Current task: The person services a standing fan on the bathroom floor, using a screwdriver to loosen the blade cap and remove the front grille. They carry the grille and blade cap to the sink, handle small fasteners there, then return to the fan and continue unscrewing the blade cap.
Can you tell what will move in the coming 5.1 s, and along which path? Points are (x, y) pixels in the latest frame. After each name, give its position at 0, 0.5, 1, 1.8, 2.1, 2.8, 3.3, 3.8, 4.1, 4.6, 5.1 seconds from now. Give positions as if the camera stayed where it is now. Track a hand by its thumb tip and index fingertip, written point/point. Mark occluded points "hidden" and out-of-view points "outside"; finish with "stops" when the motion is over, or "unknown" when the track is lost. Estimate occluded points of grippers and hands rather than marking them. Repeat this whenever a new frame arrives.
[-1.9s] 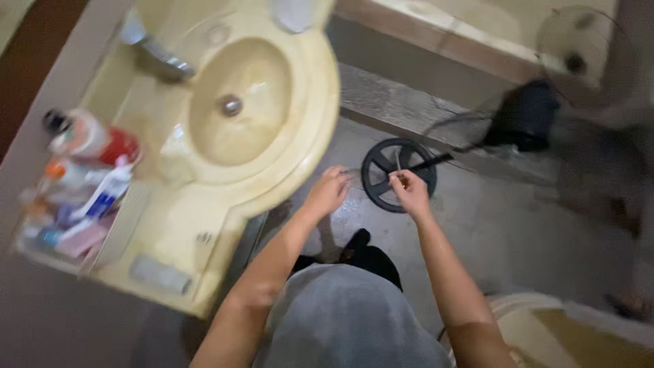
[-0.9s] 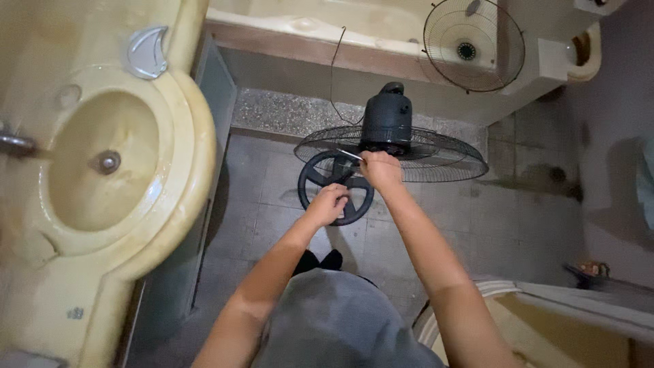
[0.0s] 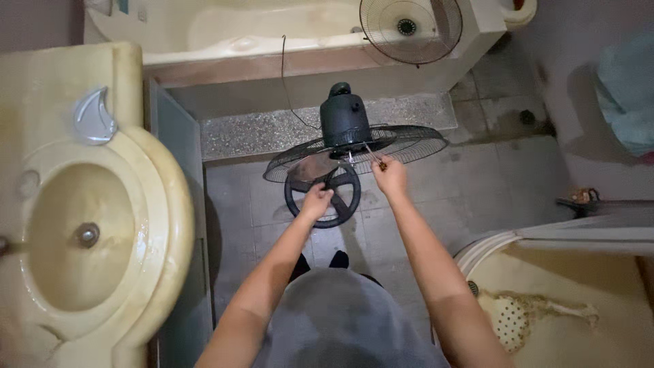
yellow-handled screwdriver: (377, 159) (380, 173) (372, 192) (375, 186) (374, 192) (375, 179) (380, 177) (377, 184) (377, 191) stops
silver crescent-shaped fan blade: (315, 169) (346, 159) (363, 161) (363, 156) (362, 155) (367, 152) (371, 151) (371, 153) (367, 154) stops
left hand: (336, 185)/(329, 179) (334, 170)/(334, 164) (341, 171)/(348, 163) (346, 168)/(352, 160) (344, 167)/(348, 159) (347, 166)/(354, 158) (350, 168)/(356, 159) (351, 168)/(356, 161) (347, 169)/(353, 160) stops
right hand: (372, 161)/(376, 156) (377, 178)/(379, 178) (369, 202)/(372, 185) (370, 192)/(372, 175) (375, 183)/(371, 171) (380, 175)/(371, 180) (383, 182)/(386, 184) (376, 188)/(373, 186) (380, 188)/(366, 197) (382, 189)/(372, 197) (377, 189)/(375, 196)

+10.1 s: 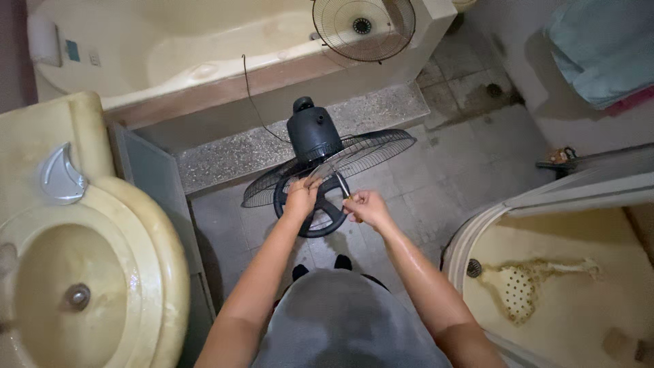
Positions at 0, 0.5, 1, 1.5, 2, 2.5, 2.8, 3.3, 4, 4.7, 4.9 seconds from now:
right hand: (345, 201)/(351, 208) (355, 199)/(363, 198) (353, 192)/(349, 203) (351, 199)/(346, 209) (347, 199)/(344, 206) (344, 200)/(351, 204) (344, 200)/(355, 203) (353, 197)/(346, 206) (348, 203)/(342, 211) (341, 204)/(350, 208) (341, 205)/(353, 206)

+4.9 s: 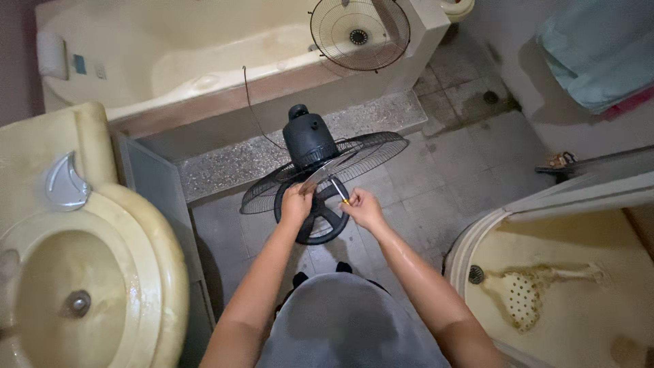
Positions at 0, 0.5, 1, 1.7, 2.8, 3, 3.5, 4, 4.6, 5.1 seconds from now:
yellow-handled screwdriver: (344, 199) (343, 200) (345, 207) (345, 207) (345, 202) (344, 204) (342, 207) (355, 230) (354, 227) (298, 240)
silver crescent-shaped fan blade: (326, 170) (325, 171) (325, 171) (324, 171) (325, 172) (325, 172) (316, 176) (327, 193) (329, 199) (266, 219)
left hand: (311, 188)/(313, 185) (312, 188)/(313, 185) (312, 191)/(314, 188) (310, 188)/(311, 184) (312, 188)/(311, 186) (310, 190)/(310, 187) (310, 195)/(308, 194) (321, 212)/(320, 210) (325, 227)/(325, 225) (276, 251)/(283, 259)
right hand: (340, 205)/(352, 206) (339, 203)/(349, 203) (347, 202)/(338, 214) (343, 202)/(341, 208) (349, 196)/(343, 207) (348, 200)/(340, 209) (344, 203)/(336, 210) (348, 217)/(342, 201) (346, 226)/(349, 214) (288, 246)/(291, 235)

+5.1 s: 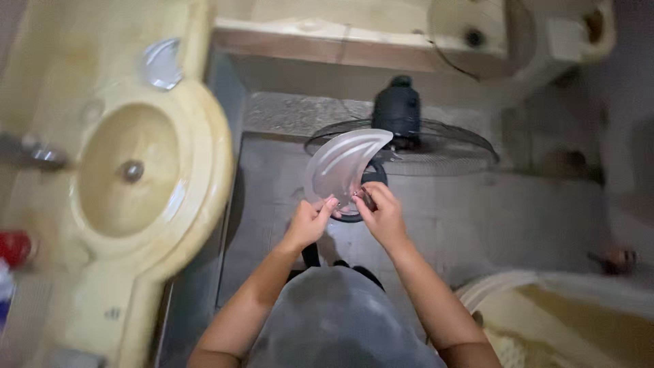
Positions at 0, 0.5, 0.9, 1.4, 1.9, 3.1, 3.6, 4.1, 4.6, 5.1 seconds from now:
yellow-handled screwdriver: (367, 198) (288, 225) (210, 288) (78, 364) (55, 343) (64, 307) (70, 303) (98, 289) (193, 230) (204, 145)
silver crescent-shaped fan blade: (341, 167) (256, 210) (178, 281) (66, 351) (47, 345) (69, 317) (68, 321) (90, 287) (170, 214) (173, 140)
left hand: (335, 201)/(336, 211) (267, 245)/(272, 238) (194, 317)/(200, 306) outside outside (66, 344)/(80, 339) (67, 347)/(80, 341) (79, 322)/(93, 317) (144, 261)/(130, 249) (159, 180)/(139, 165)
right hand: (355, 199)/(362, 191) (279, 231)/(282, 222) (202, 300)/(203, 291) outside (53, 356)/(51, 353) (64, 314)/(64, 312) (70, 309)/(68, 306) (94, 303)/(97, 299) (179, 238)/(183, 235) (192, 152)/(195, 149)

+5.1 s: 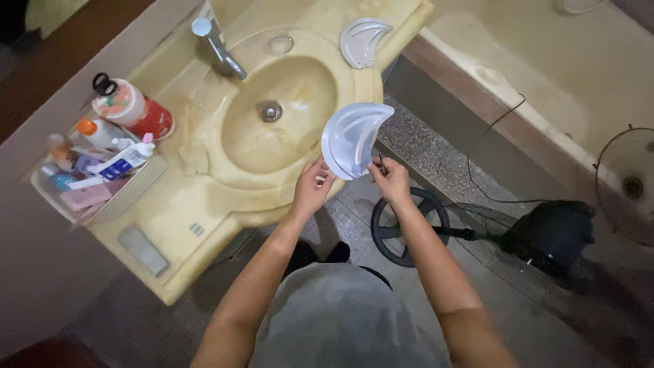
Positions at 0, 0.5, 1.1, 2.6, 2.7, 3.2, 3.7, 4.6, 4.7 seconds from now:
yellow-handled screwdriver: (383, 166) (379, 103) (384, 51) (399, 109) (407, 131) (483, 283) (545, 327) (577, 313) (581, 315)
silver crescent-shaped fan blade: (353, 138) (354, 82) (359, 43) stops
left hand: (334, 176)/(326, 152) (338, 108)/(331, 85) (349, 56)/(336, 39) (377, 108)/(379, 79) (385, 126)/(392, 99) (480, 232)/(506, 208) (550, 287)/(580, 275) (518, 275)/(524, 266) (518, 277)/(525, 269)
right hand: (370, 166)/(371, 163) (369, 105)/(374, 97) (373, 51)/(376, 45) (392, 105)/(389, 106) (402, 125)/(396, 124) (493, 265)/(478, 265) (539, 326)/(532, 320) (572, 317)/(579, 311) (575, 316)/(581, 314)

